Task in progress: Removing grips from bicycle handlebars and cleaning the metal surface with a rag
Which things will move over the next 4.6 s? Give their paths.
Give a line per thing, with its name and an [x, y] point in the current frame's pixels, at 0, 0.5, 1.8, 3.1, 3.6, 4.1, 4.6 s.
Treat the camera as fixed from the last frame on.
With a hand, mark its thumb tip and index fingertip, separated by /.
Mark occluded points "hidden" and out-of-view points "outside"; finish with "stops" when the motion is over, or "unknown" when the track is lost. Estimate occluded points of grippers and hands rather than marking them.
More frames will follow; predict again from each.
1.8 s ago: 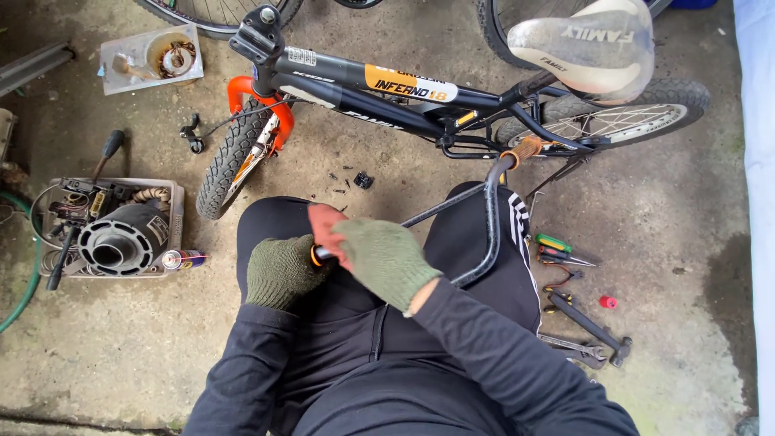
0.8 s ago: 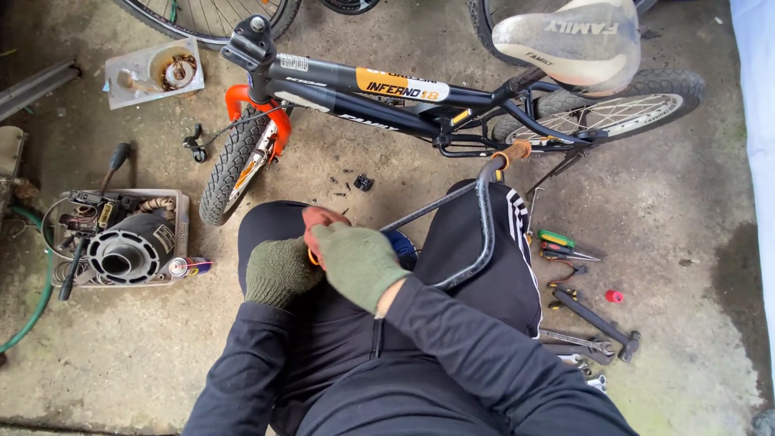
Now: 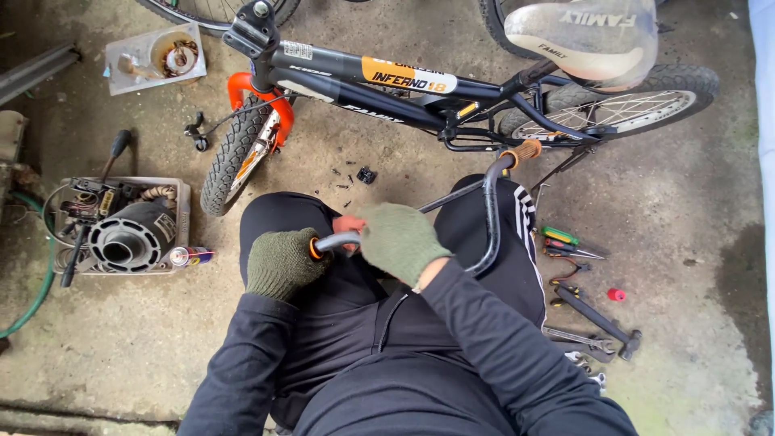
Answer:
black handlebar with orange grips: [434, 205] [390, 254] [422, 191] [429, 193] [423, 196] [428, 196] [433, 200]
red rag with dark trim: [348, 229] [425, 240] [383, 273] [385, 258] [327, 238] [346, 253] [350, 259]
left hand: [322, 249]/[312, 250] [321, 253]/[309, 251] [323, 244]/[316, 237] [326, 249]/[320, 242] [318, 253]/[312, 254] [334, 260]/[318, 259] [332, 255]/[320, 244]
right hand: [361, 230]/[362, 229] [426, 200]/[439, 206] [368, 241]/[374, 229] [398, 218]/[403, 213] [325, 260]/[316, 230] [348, 248]/[349, 221] [330, 252]/[339, 231]

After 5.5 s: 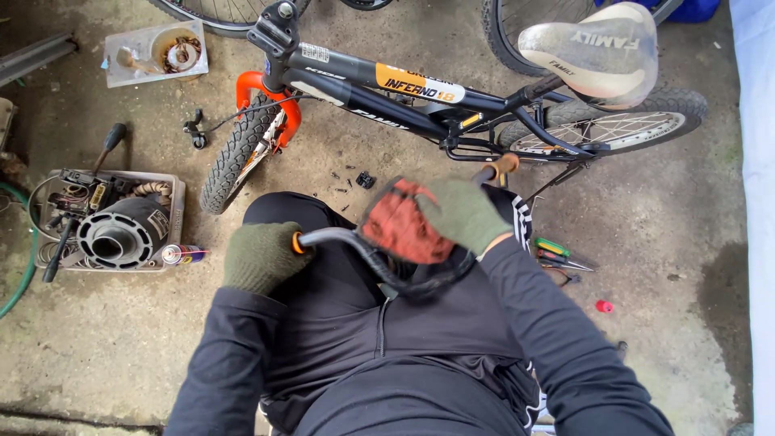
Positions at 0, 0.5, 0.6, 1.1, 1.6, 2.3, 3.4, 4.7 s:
black handlebar with orange grips: [378, 264] [398, 244] [403, 247] [402, 237] [404, 232] [398, 233] stops
red rag with dark trim: [403, 224] [382, 248] [392, 247] [480, 206] [482, 191] [455, 207] [456, 185] [452, 185]
left hand: [302, 251]/[294, 240] [358, 270]/[345, 244] [365, 267]/[354, 246] [367, 259]/[353, 253] [367, 258]/[349, 251] [365, 258]/[347, 251] [362, 253]/[343, 249] [359, 254]/[340, 250]
right hand: [419, 199]/[429, 190] [393, 226]/[402, 216] [403, 233]/[409, 218] [500, 215]/[493, 200] [512, 197]/[513, 160] [470, 205]/[462, 187] [472, 184]/[469, 164] [455, 213]/[441, 191]

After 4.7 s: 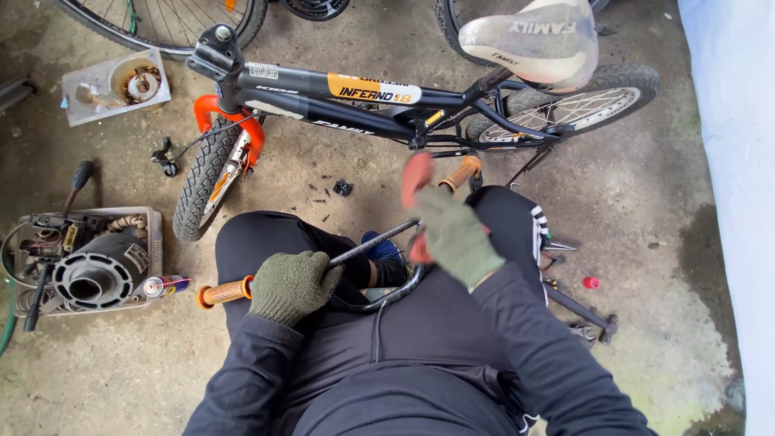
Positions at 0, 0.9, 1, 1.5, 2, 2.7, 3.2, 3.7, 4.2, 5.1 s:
black handlebar with orange grips: [374, 241] [375, 238] [375, 237] [369, 238] [369, 204] [414, 232] [417, 259] [445, 211] [394, 276] [414, 191]
red rag with dark trim: [418, 194] [424, 201] [420, 195] [404, 205] [581, 169] [465, 155] [458, 236] [364, 221] [402, 218] [348, 224]
left hand: [336, 272]/[318, 270] [337, 271]/[318, 272] [335, 271]/[316, 271] [334, 269]/[315, 271] [326, 254]/[325, 261] [382, 287]/[394, 241] [380, 283]/[388, 273] [378, 280]/[381, 269] [353, 318]/[345, 298] [343, 319]/[342, 304]
right hand: [424, 220]/[407, 201] [439, 202]/[426, 183] [446, 202]/[434, 161] [421, 218]/[412, 187] [552, 175]/[558, 188] [477, 185]/[495, 153] [459, 211]/[474, 193] [379, 256]/[371, 239] [409, 215]/[410, 193] [358, 233]/[350, 219]

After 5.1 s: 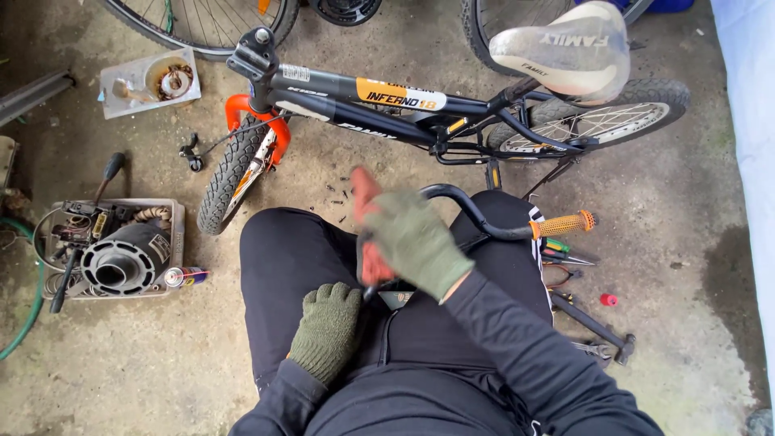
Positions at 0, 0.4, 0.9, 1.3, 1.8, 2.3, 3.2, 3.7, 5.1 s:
black handlebar with orange grips: [434, 191] [448, 190] [403, 233] [433, 219] [473, 217] [476, 217] [468, 223] [443, 258] [433, 266]
red rag with dark trim: [368, 218] [362, 227] [412, 201] [456, 189] [504, 231] [481, 227] [494, 197] [492, 233] [487, 220]
left hand: [356, 313]/[355, 298] [356, 314]/[358, 295] [409, 264]/[389, 217] [403, 259]/[393, 219] [462, 234]/[458, 217] [459, 237]/[453, 219] [459, 239]/[450, 222] [440, 224]/[431, 204] [420, 206]/[406, 202]
right hand: [377, 228]/[370, 213] [389, 225]/[368, 211] [443, 204]/[443, 179] [493, 187]/[494, 170] [531, 236]/[525, 211] [498, 231]/[508, 194] [498, 235]/[506, 207] [510, 267]/[514, 241] [474, 255]/[481, 236]

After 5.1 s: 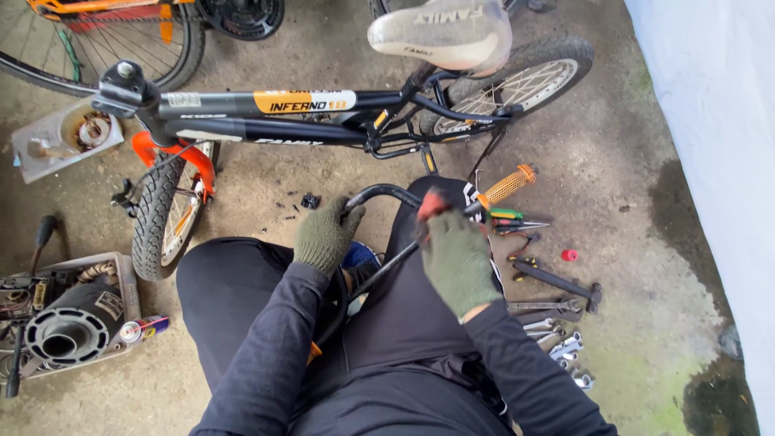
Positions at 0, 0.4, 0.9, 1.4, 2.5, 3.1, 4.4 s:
black handlebar with orange grips: [387, 266] [367, 264] [341, 253] [334, 245] [348, 260] [354, 264] [388, 266]
red rag with dark trim: [432, 208] [396, 217] [428, 172] [451, 183] [462, 169] [462, 177] [363, 248]
left hand: [361, 209]/[348, 207] [337, 214]/[325, 213] [286, 220]/[286, 226] [283, 218]/[286, 223] [295, 224]/[299, 230] [305, 227]/[306, 236] [321, 232]/[343, 225]
right hand: [427, 247]/[430, 226] [412, 255]/[406, 228] [424, 187]/[423, 176] [412, 196]/[415, 200] [465, 199]/[460, 192] [468, 192]/[469, 173] [371, 283]/[362, 259]

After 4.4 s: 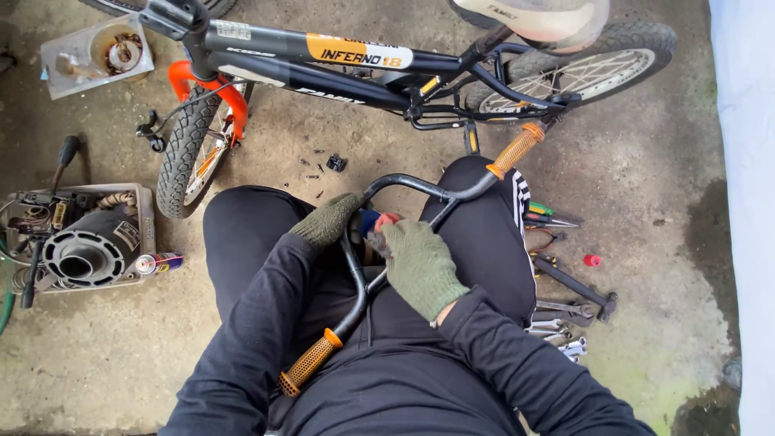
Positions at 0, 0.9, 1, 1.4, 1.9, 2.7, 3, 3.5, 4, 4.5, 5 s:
black handlebar with orange grips: [406, 248] [414, 242] [411, 244] [423, 232] [416, 201] [417, 200] [421, 196] [419, 192] [418, 197] [418, 201] [434, 192]
red rag with dark trim: [385, 226] [338, 266] [335, 281] [360, 276] [367, 237] [315, 231] [358, 167] [321, 201] [321, 212] [319, 233] [340, 167]
left hand: [343, 206]/[364, 201] [349, 195]/[360, 200] [347, 201]/[361, 208] [343, 197]/[363, 192] [332, 265]/[313, 226] [314, 255]/[308, 243] [317, 262]/[308, 245] [316, 256]/[310, 241] [312, 254]/[307, 244] [319, 264]/[313, 250] [326, 270]/[311, 257]
right hand: [389, 263]/[382, 237] [357, 273]/[347, 264] [359, 292]/[349, 290] [336, 256]/[352, 236] [356, 215]/[363, 213] [328, 247]/[318, 231] [376, 192]/[357, 161] [338, 220]/[329, 201] [337, 228]/[330, 205] [330, 253]/[333, 247] [348, 194]/[348, 181]

